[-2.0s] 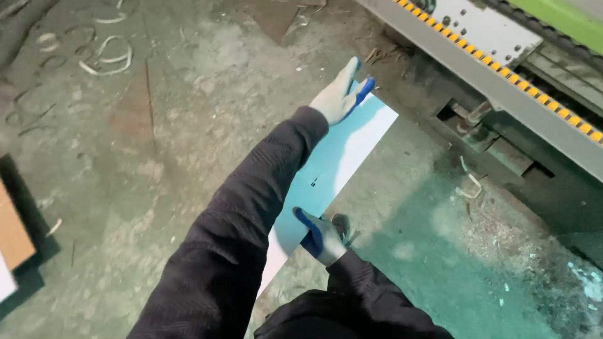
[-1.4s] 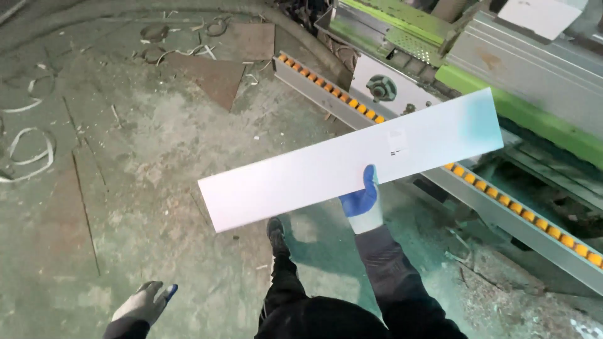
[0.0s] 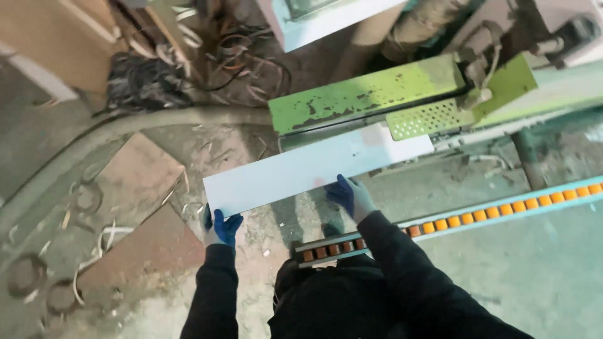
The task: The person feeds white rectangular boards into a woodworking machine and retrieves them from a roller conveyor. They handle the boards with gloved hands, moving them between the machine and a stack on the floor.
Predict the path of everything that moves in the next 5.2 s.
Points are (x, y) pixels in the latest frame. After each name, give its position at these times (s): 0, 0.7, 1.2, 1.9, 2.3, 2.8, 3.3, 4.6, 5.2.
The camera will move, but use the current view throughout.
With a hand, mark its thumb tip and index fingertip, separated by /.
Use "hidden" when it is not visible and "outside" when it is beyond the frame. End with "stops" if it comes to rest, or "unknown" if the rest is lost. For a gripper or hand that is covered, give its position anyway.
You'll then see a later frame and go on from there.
white rectangular board: (318, 169) (337, 146) (388, 143) (437, 135) (468, 75) stops
left hand: (218, 207)/(209, 206) (242, 188)/(229, 180) (286, 181)/(276, 167) (352, 161)/(339, 147) (412, 247)/(423, 207) (495, 209)/(520, 190) (570, 192)/(600, 172) outside outside
right hand: (337, 173)/(333, 179) (360, 156)/(415, 140) (414, 147)/(459, 134) (477, 237)/(500, 236) (502, 259)/(499, 253) outside outside outside outside

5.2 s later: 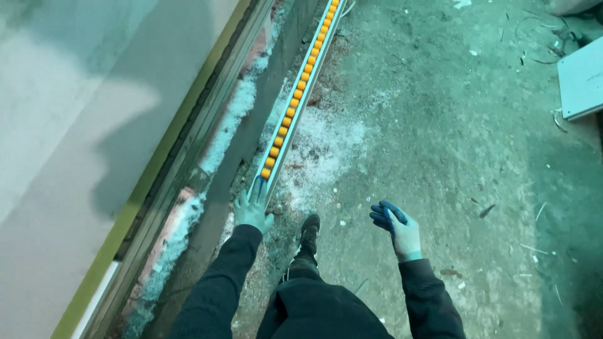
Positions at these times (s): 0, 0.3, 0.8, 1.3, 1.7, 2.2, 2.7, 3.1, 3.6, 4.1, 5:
left hand: (271, 216)/(265, 182) (297, 161)/(292, 128) (303, 133)/(289, 112) (292, 105)/(278, 109) (315, 60)/(304, 66) (328, 25)/(319, 39) (331, 5)/(326, 18) outside/(328, 13) outside outside outside
right hand: (385, 209)/(381, 202) (388, 148)/(384, 146) (377, 80)/(370, 83) (406, 17)/(398, 21) outside outside outside outside outside outside outside

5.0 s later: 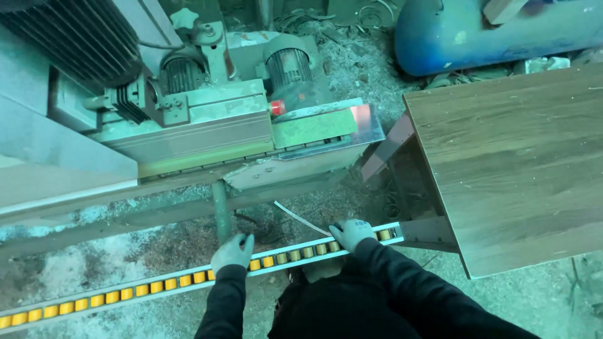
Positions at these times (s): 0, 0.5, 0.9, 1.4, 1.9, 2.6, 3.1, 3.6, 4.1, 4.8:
white rectangular board: (66, 197) (66, 197) (66, 197) (66, 197) (66, 197) (297, 148) (353, 127) (414, 155) (315, 279) outside
left hand: (255, 238)/(246, 237) (268, 236)/(259, 238) (324, 230)/(314, 232) (315, 222)/(306, 227) (314, 223)/(305, 227) (321, 223)/(314, 227) (317, 222)/(310, 226) (343, 218)/(327, 214) (361, 284)/(345, 260) outside
right hand: (329, 227)/(338, 235) (351, 218)/(351, 214) (430, 142)/(435, 127) (431, 139)/(437, 124) (424, 141)/(431, 123) (368, 144)/(349, 100) (407, 138)/(390, 95) (470, 187)/(460, 143) unknown

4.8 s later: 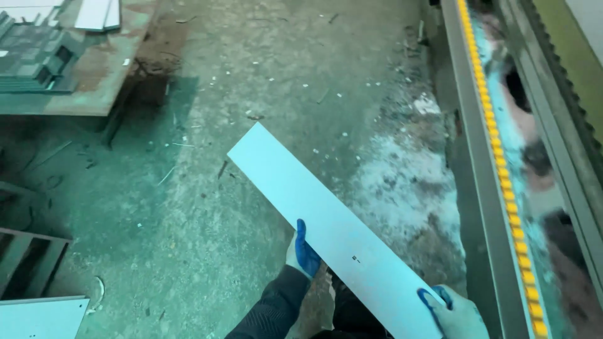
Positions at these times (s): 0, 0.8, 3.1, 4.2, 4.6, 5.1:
white rectangular board: (337, 240) (193, 11) outside outside outside outside
white rectangular board: (93, 11) (93, 11) outside hidden hidden hidden
left hand: (300, 221)/(311, 216) (219, 75)/(229, 81) outside unknown
right hand: (422, 285)/(429, 304) (269, 56)/(281, 61) outside outside outside outside

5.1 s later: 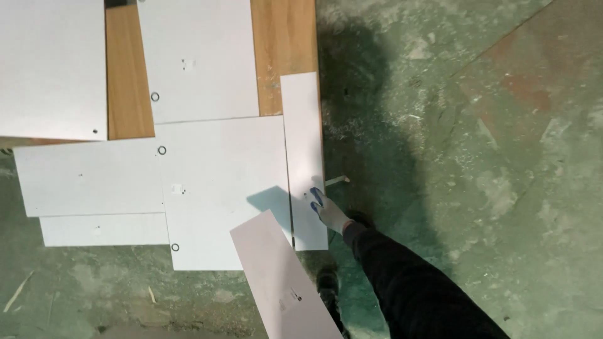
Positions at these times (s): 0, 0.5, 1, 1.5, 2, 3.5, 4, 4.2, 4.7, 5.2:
white rectangular board: (304, 162) (484, 322) hidden hidden hidden hidden hidden hidden hidden hidden
right hand: (312, 200)/(313, 188) outside unknown

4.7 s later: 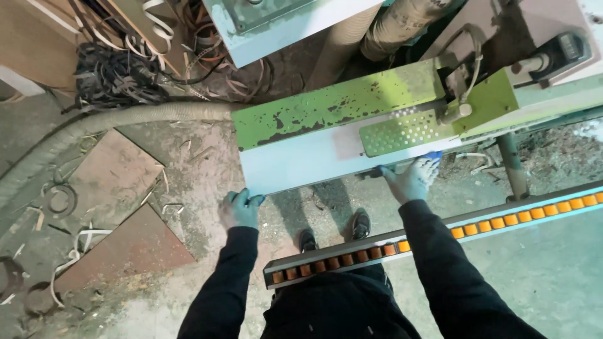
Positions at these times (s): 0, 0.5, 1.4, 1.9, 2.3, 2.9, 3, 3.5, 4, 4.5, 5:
white rectangular board: (347, 153) (397, 143) (422, 98) (422, 98) (422, 98) (422, 98) (422, 98) (422, 98) (422, 98) hidden hidden
left hand: (263, 198)/(249, 190) (318, 179)/(303, 175) (395, 248)/(394, 216) (464, 224)/(476, 195) (536, 204)/(559, 179) outside outside outside outside outside outside
right hand: (374, 171)/(429, 153) (408, 172)/(452, 165) (468, 214)/(503, 193) (488, 229)/(508, 200) (542, 213)/(578, 185) outside outside outside outside outside outside

